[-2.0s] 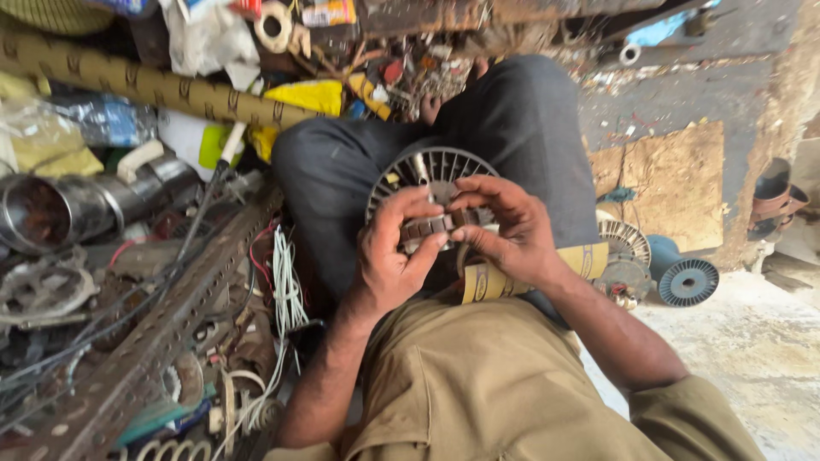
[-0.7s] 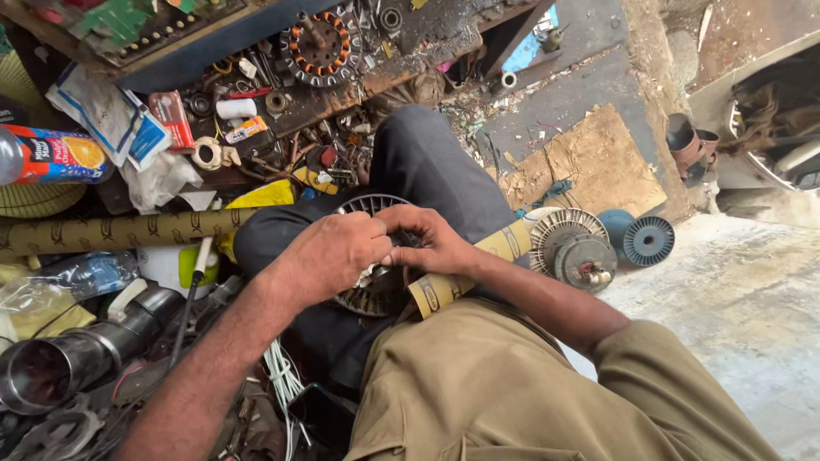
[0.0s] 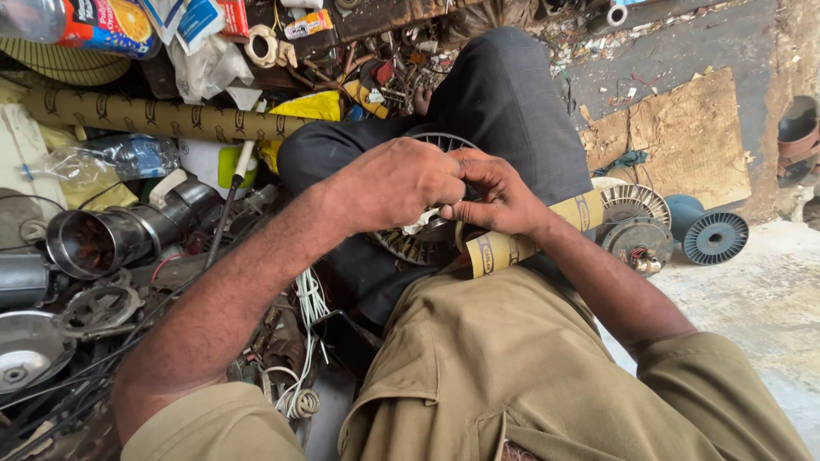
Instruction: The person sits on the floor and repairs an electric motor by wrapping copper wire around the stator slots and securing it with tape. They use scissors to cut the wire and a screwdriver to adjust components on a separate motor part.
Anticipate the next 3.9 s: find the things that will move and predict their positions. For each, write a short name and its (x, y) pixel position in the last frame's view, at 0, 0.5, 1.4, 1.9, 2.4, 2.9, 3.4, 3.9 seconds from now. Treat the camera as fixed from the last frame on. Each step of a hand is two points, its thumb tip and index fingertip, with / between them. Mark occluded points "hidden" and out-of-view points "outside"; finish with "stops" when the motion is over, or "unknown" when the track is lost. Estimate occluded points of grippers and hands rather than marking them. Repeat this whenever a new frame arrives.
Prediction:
motor stator with steel shaft: (433, 214) (434, 208) (435, 196) (423, 189) (434, 193) (448, 181) (419, 191) (419, 191)
small yellow insulation paper strip: hidden hidden (446, 187) (443, 186) (440, 185) (448, 178) (456, 171) (456, 171)
left hand: (441, 199)/(437, 202) (446, 212)/(441, 210) (450, 197)/(437, 165) (445, 197)/(446, 183) (438, 199)/(436, 189) (452, 192)/(451, 176) (350, 240)/(346, 233) (380, 229)/(355, 205)
right hand: (449, 216)/(436, 187) (448, 206)/(437, 183) (460, 186)/(451, 170) (454, 186)/(445, 172) (451, 193)/(441, 173) (492, 132)/(465, 118) (540, 97)/(486, 103) (548, 89)/(491, 91)

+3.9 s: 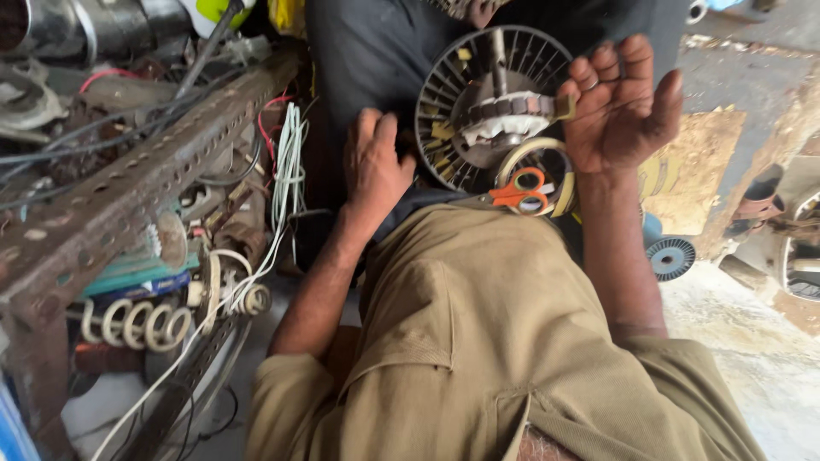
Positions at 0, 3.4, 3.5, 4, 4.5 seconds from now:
small yellow insulation paper strip: hidden hidden hidden (492, 177) (510, 134)
right hand: (700, 57)/(637, 31) (594, 158)/(612, 116) (574, 179)/(600, 126) (519, 184)/(522, 170) (518, 155)/(527, 138)

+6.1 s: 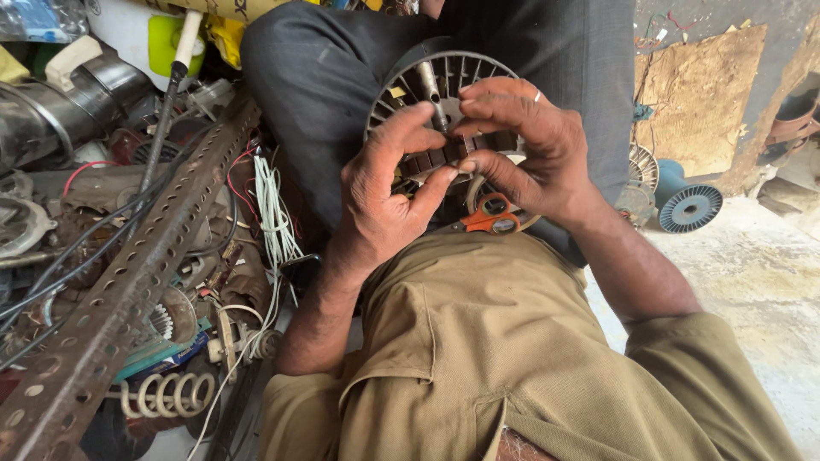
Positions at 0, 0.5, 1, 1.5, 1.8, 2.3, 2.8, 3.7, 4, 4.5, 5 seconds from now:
motor stator with steel shaft: (451, 152) (477, 149) (488, 149) (463, 153) (446, 158) (466, 153) (471, 140) (470, 153) (452, 144) stops
small yellow insulation paper strip: (455, 156) hidden hidden hidden (470, 159) (471, 151) (476, 147) (474, 151) (435, 145) stops
left hand: (452, 170)/(425, 108) (464, 165)/(464, 157) (455, 175)/(448, 177) (481, 154)/(482, 116) (466, 169)/(440, 119) (464, 162)/(464, 148) (463, 160)/(452, 147) (464, 163)/(467, 152) (443, 169)/(425, 119) outside outside
right hand: (468, 163)/(473, 103) (468, 167)/(466, 100) (475, 180)/(463, 112) (467, 177)/(467, 121) (475, 164)/(472, 144) (480, 163)/(485, 139) (492, 149)/(501, 135) (497, 159)/(494, 137) (547, 142)/(551, 94) (634, 147)/(623, 113) (539, 204)/(565, 148)

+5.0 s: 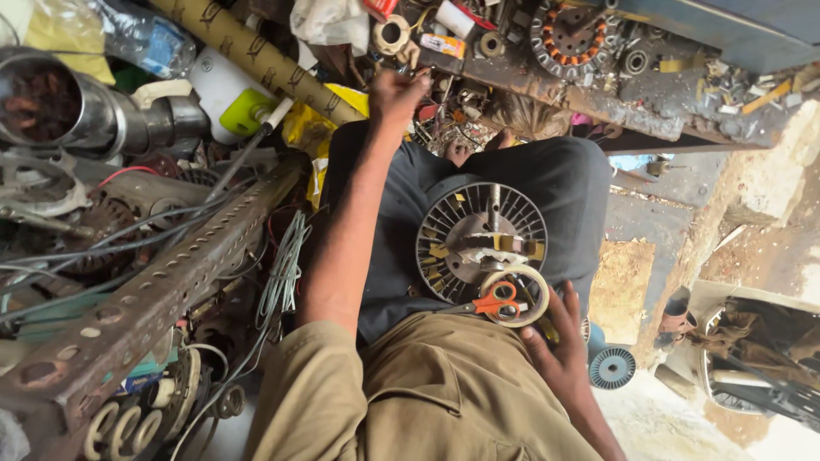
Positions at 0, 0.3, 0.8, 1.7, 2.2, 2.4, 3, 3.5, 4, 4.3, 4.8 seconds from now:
thin copper wire: (428, 79) (446, 85) (458, 94) (489, 118) (561, 163) (553, 173) (560, 200) (542, 201) hidden hidden hidden
left hand: (444, 49)/(430, 46) (459, 61)/(455, 48) (488, 44)/(522, 69) (417, 48)/(442, 49) (528, 218)/(535, 173) (522, 200)/(527, 186) (559, 214)/(560, 197) (534, 185)/(531, 183) (531, 203)/(530, 203) (534, 217)/(533, 216) (531, 247)/(541, 244)
right hand: (528, 321)/(551, 283) (568, 306)/(582, 281) (506, 189)/(528, 135) (526, 171)/(506, 174) (601, 174)/(577, 185) (601, 177)/(575, 190) (551, 214)/(545, 200) (581, 204)/(571, 193) (529, 240)/(551, 178) (529, 268)/(561, 193) (542, 298)/(583, 217)

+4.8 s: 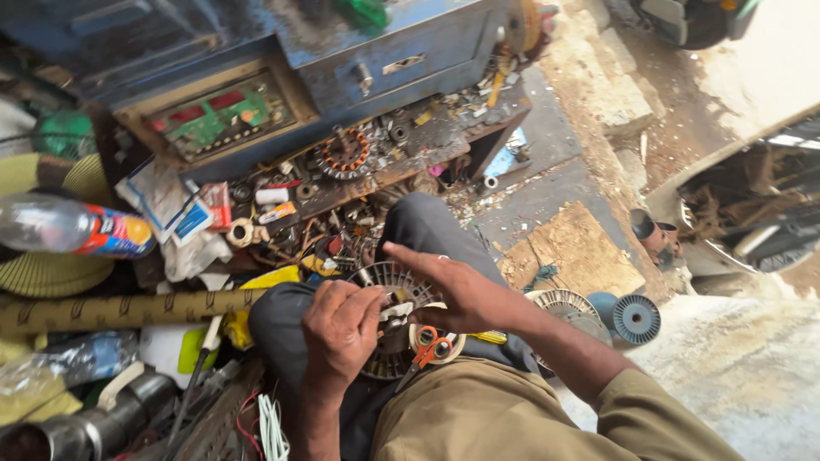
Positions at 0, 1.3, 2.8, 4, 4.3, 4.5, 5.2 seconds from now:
thin copper wire: hidden hidden hidden (321, 346) (320, 345) (321, 338) (381, 314)
left hand: (380, 294)/(377, 289) (380, 300)/(375, 294) (341, 262)/(337, 263) (417, 364)/(410, 358) (420, 362)/(411, 352) (424, 360)/(416, 347) (364, 309)/(354, 312)
right hand: (422, 320)/(396, 250) (421, 314)/(385, 271) (379, 270)/(372, 247) (418, 305)/(425, 298) (411, 296)/(418, 290) (410, 290)/(418, 282) (396, 305)/(400, 297)

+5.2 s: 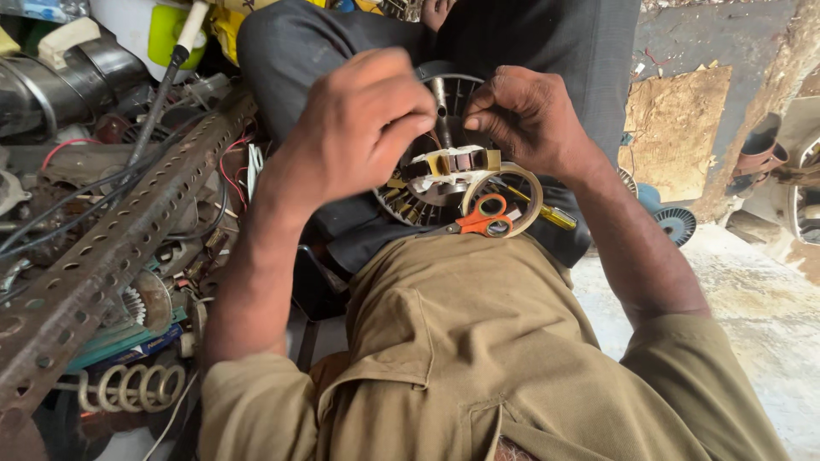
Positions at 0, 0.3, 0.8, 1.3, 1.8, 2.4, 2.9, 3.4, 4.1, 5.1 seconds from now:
thin copper wire: (446, 131) (360, 38) (357, 44) (383, 58) (347, 125) (371, 108) (353, 117) (307, 63) (357, 20) hidden
left hand: (430, 118)/(414, 116) (445, 148)/(429, 137) (448, 122)/(425, 114) (498, 123)/(482, 133) (474, 198)/(461, 204) (510, 201)/(507, 189) (481, 206)/(482, 191) (415, 170)/(416, 171) (471, 111)/(436, 103) outside
right hand: (465, 122)/(476, 114) (465, 130)/(476, 123) (464, 126)/(477, 119) (469, 121)/(480, 109) (466, 124)/(479, 118) (466, 123)/(481, 117) (467, 120)/(481, 116) (467, 119)/(482, 113) (472, 127)/(480, 114) (450, 136)/(420, 104)

